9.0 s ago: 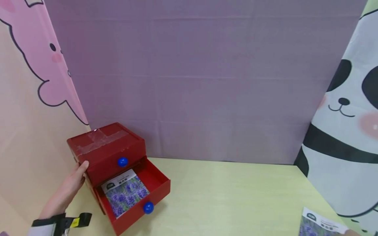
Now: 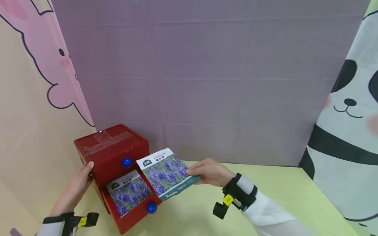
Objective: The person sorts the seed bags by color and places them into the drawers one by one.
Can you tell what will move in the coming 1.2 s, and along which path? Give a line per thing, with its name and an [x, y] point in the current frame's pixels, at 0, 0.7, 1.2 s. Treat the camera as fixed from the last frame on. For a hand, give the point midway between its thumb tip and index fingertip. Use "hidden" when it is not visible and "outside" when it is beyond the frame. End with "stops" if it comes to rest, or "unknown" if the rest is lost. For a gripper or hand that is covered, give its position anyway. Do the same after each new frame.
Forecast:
left hand: [93, 160] [107, 154] [116, 142]

